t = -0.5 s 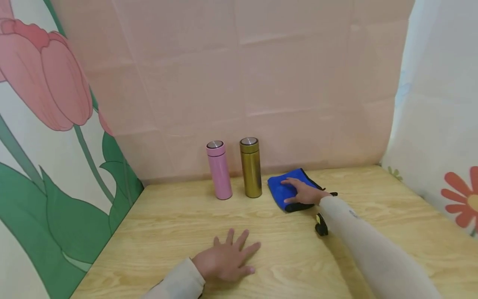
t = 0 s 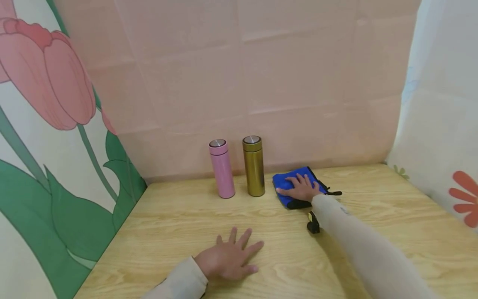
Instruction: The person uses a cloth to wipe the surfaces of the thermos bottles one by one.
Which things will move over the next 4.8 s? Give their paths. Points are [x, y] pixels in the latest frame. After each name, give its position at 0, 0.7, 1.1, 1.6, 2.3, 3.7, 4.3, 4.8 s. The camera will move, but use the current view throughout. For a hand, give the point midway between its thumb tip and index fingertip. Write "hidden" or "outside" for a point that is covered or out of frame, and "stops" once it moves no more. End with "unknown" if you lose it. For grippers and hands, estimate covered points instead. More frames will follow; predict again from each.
blue cloth with black trim: [297, 186] [297, 187] [300, 189] [307, 186] [312, 186] [311, 185] [311, 193] [312, 197]
right hand: [295, 185] [305, 182] [308, 182] [317, 178] [323, 179] [329, 177] [330, 184] [328, 188]

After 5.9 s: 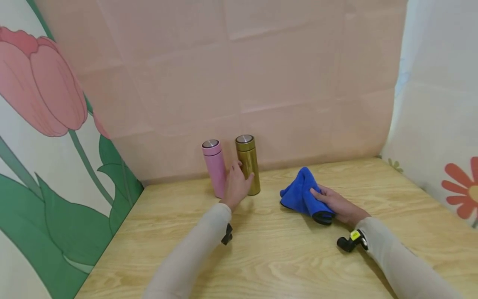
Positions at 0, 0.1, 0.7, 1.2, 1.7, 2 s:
left hand: [260, 168] [258, 163] [254, 148] [255, 144] [257, 142] unknown

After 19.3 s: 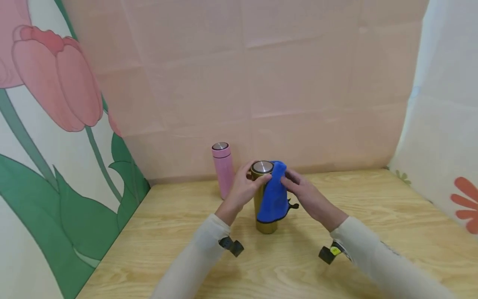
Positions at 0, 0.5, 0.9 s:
blue cloth with black trim: [274, 195] [276, 212] [284, 210]
right hand: [290, 172] [288, 197] [292, 195]

